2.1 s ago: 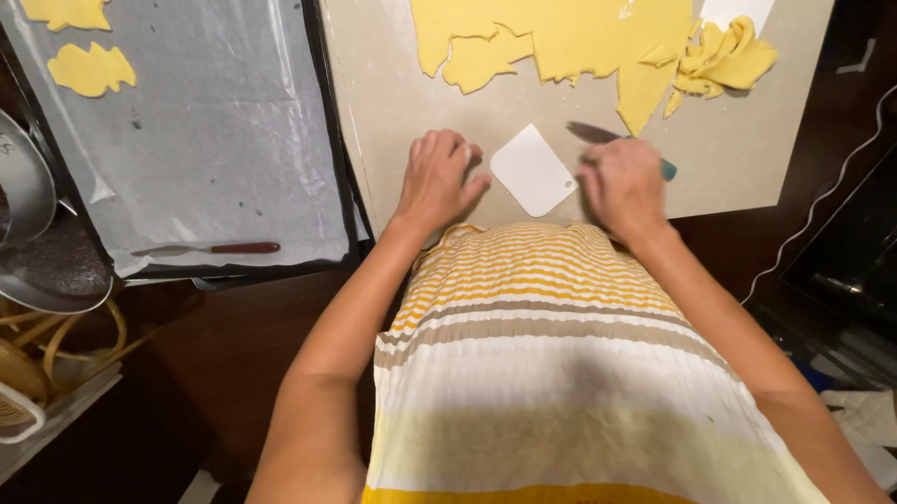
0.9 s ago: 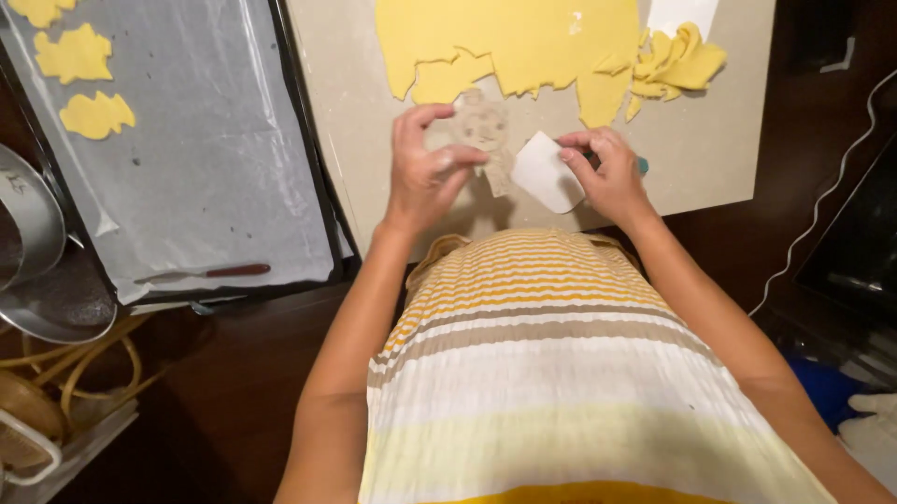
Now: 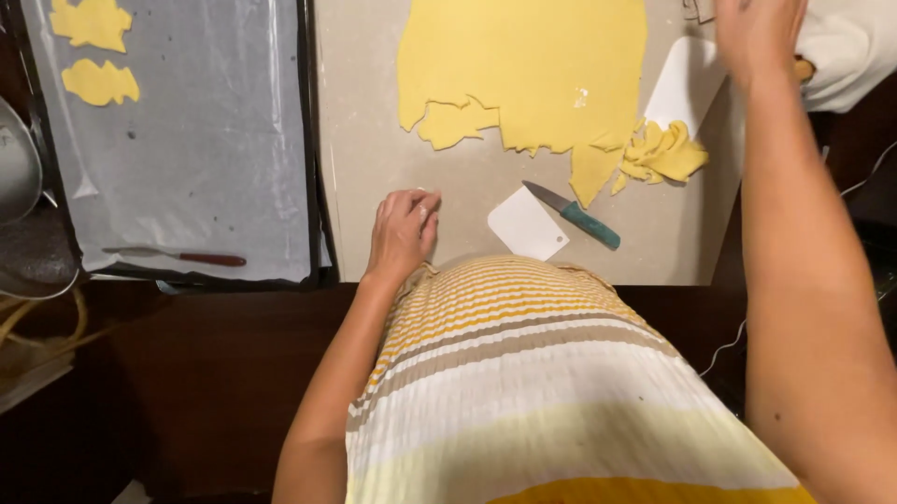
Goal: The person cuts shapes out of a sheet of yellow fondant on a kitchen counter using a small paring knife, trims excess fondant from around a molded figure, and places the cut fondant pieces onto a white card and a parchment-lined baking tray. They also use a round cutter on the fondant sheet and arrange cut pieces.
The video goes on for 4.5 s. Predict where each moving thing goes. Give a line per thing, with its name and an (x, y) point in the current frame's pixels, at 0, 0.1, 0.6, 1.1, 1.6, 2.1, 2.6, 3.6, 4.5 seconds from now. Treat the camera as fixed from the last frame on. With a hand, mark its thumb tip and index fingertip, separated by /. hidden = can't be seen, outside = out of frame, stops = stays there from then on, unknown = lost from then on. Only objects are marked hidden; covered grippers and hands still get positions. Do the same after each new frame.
white plastic scraper card: (527, 224) (527, 224) (527, 224) (527, 224) (527, 224) (527, 224) (527, 224) (529, 208) (504, 170)
cardboard bear figure template: hidden hidden hidden hidden (468, 132) (460, 128) (457, 132) (442, 218) (472, 231)
left hand: (435, 216)/(438, 194) (435, 211)/(435, 183) (512, 162)/(505, 106) (437, 194)/(411, 149) (458, 170)/(433, 113) (456, 166)/(442, 126) (457, 167)/(446, 131) (429, 218)/(434, 192) (443, 184)/(455, 147)
right hand: (715, 8)/(704, 15) (680, 46)/(674, 46) (640, 164)/(649, 158) unknown

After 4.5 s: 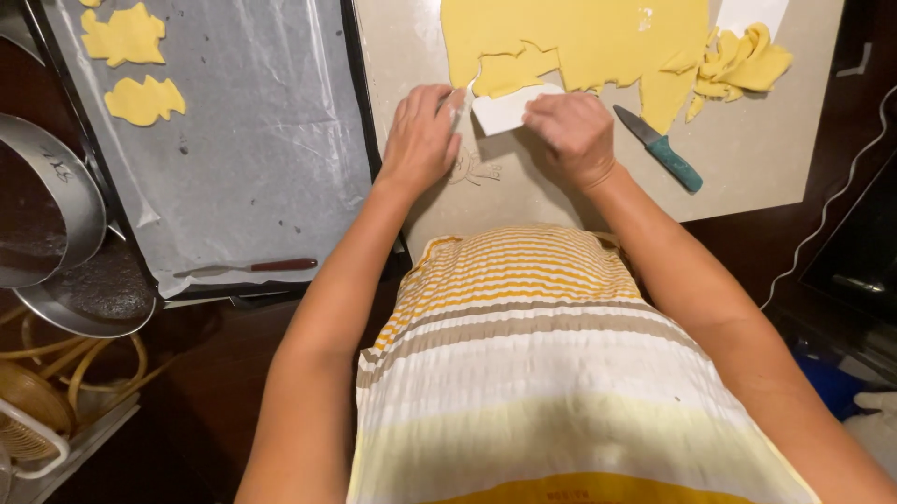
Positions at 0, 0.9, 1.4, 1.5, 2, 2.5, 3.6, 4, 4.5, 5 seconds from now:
white plastic scraper card: (516, 108) (519, 111) (519, 101) (519, 99) (521, 93) (522, 98) (514, 116) (519, 155) (529, 133) (519, 131)
teal-handled paring knife: (657, 146) (657, 146) (657, 146) (657, 146) (657, 146) (657, 146) (657, 146) (657, 146) (651, 168) (640, 162)
yellow fondant bear cutout: (513, 70) (536, 57) (529, 64) (528, 66) (527, 73) (523, 78) (516, 85) (547, 144) (563, 145) (550, 147)
left hand: (453, 134)/(461, 91) (502, 86)/(502, 78) (501, 106)/(501, 99) (501, 112)/(500, 102) (502, 126)/(491, 72) (503, 137)/(490, 76) (479, 142)/(471, 117) (488, 130)/(505, 114) (518, 171)/(531, 150) (509, 198)/(522, 164)
right hand: (527, 125)/(528, 124) (521, 135)/(517, 132) (517, 131)/(512, 126) (516, 131)/(513, 126) (538, 127)/(563, 99) (565, 111)/(561, 97) (567, 112)/(580, 114) (600, 192)/(610, 185) (629, 189)/(641, 169) (541, 178)/(553, 164)

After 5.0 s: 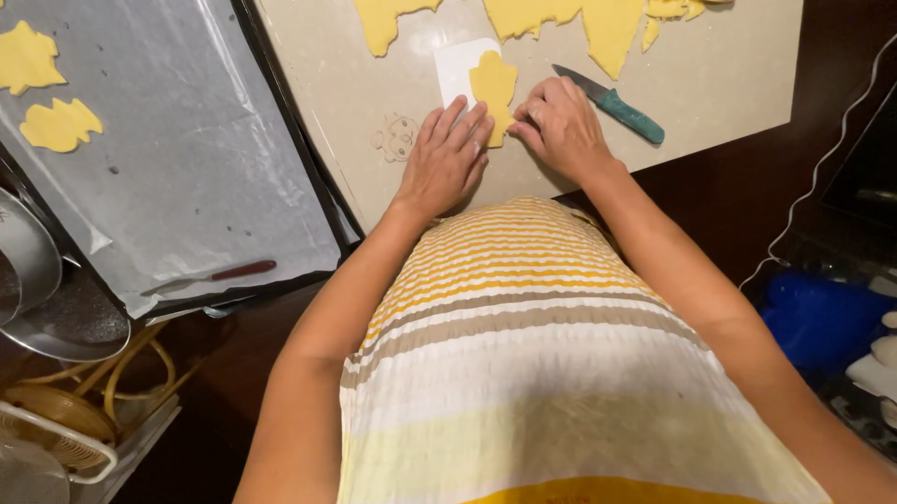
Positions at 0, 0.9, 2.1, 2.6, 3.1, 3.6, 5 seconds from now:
white plastic scraper card: (471, 84) (472, 80) (487, 106) stops
teal-handled paring knife: (608, 102) (608, 102) (608, 102) (608, 102) (608, 102) (608, 102) (596, 85)
yellow fondant bear cutout: (492, 95) (492, 87) (506, 110) (507, 132) (485, 108) (487, 103) (492, 102)
left hand: (484, 159)/(489, 120) (469, 163)/(472, 119) (502, 100)/(491, 78) (504, 113)/(496, 109) (478, 106)/(462, 73) (480, 102)/(478, 69) (488, 111)/(479, 72)
right hand: (513, 131)/(522, 113) (521, 121)/(528, 92) (513, 104)/(533, 81) (524, 115)/(522, 102) (503, 87)/(501, 60) (507, 99)/(505, 63) (605, 103)/(606, 86)

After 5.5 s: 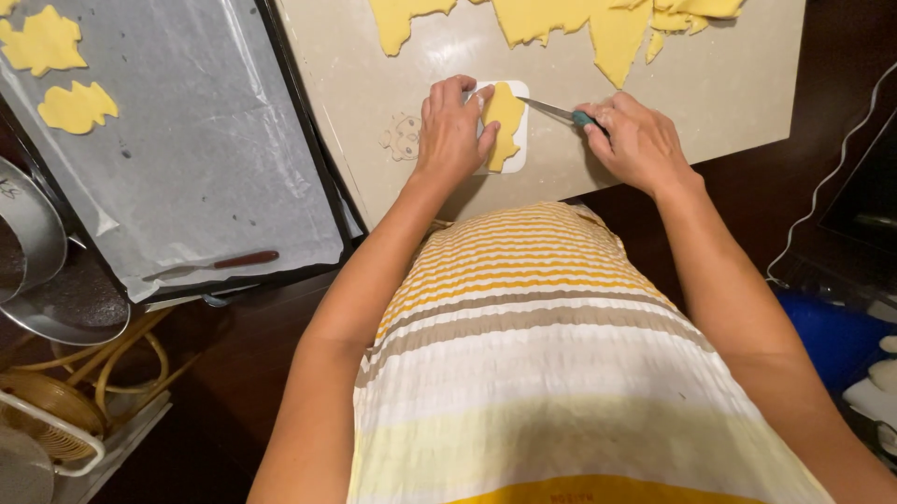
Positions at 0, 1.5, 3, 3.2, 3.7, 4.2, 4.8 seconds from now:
teal-handled paring knife: (579, 118) (616, 128) stops
cardboard bear figure template: (406, 136) (406, 136) (406, 136) (433, 175) (555, 89) (583, 94) (583, 94)
left hand: (494, 127)/(488, 90) (494, 135)/(495, 94) (458, 169)/(445, 131) (434, 173)/(409, 116) (489, 123)/(482, 94) (513, 180)/(507, 152) (505, 175)/(516, 141)
right hand: (589, 129)/(581, 113) (513, 140)/(509, 91) (543, 154)/(568, 90) (554, 137)/(559, 107) (574, 91)/(575, 79) (533, 164)/(533, 144) (575, 139)/(578, 120)

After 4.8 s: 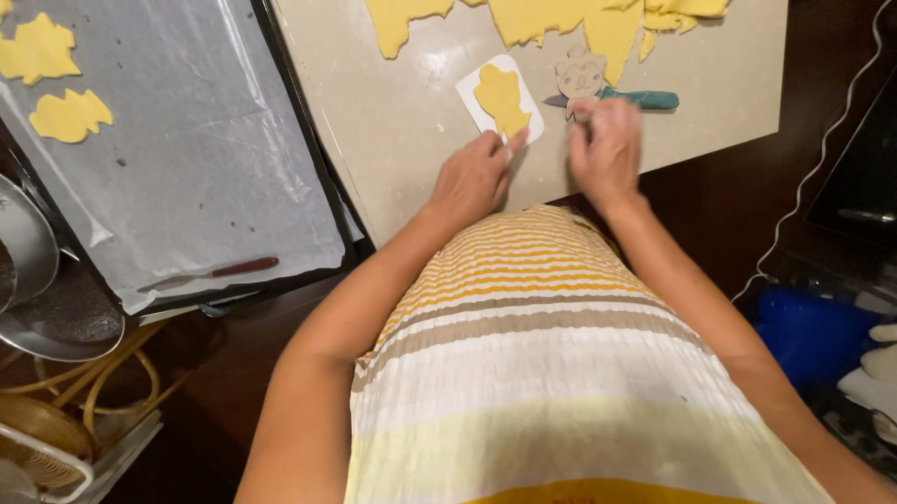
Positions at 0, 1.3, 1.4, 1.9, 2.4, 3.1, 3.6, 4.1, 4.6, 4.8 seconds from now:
cardboard bear figure template: (580, 84) (520, 99) (517, 104) stops
left hand: (505, 164)/(516, 129) (505, 135)/(493, 65) (509, 139)/(495, 68) (512, 139)/(492, 70) (509, 140)/(491, 72) stops
right hand: (575, 127)/(577, 107) (542, 129)/(561, 114) (537, 131)/(554, 112) (536, 126)/(550, 107) (531, 137)/(542, 113) (512, 177)/(516, 113) (506, 186)/(516, 113) (529, 194)/(528, 138) (519, 185)/(518, 137) (518, 179)/(517, 127)

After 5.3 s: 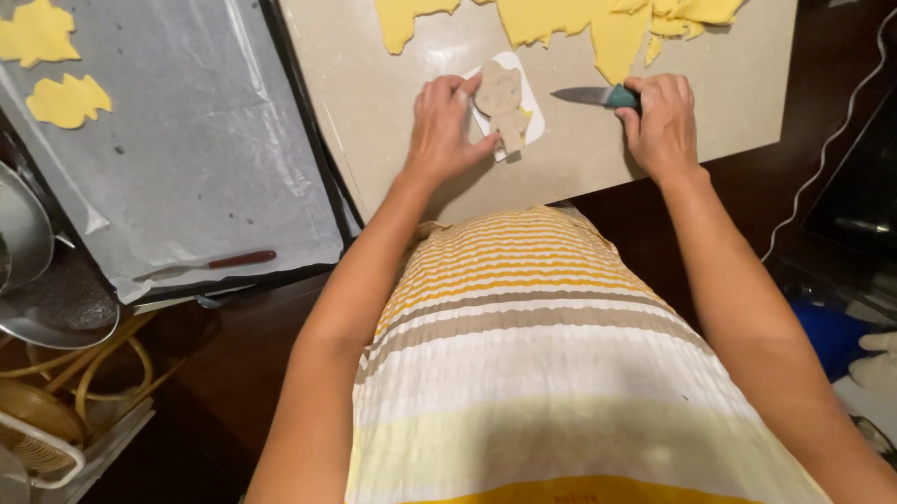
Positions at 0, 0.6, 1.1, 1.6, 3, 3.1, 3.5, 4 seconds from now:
teal-handled paring knife: (617, 97) (578, 122) (611, 107) stops
cardboard bear figure template: (502, 104) (424, 112) (413, 104) stops
left hand: (490, 138)/(471, 73) (426, 143)/(390, 74) (482, 147)/(487, 111) (482, 150)/(487, 110) (508, 167)/(505, 120) (501, 166)/(500, 123) (496, 161)/(498, 122) (500, 162)/(495, 116)
right hand: (619, 110)/(630, 82) (582, 130)/(581, 116) (528, 125)/(522, 105) (512, 129)/(514, 110) (537, 122)/(528, 103) (527, 124)/(520, 105) (516, 123)/(516, 107) (514, 141)/(505, 106)

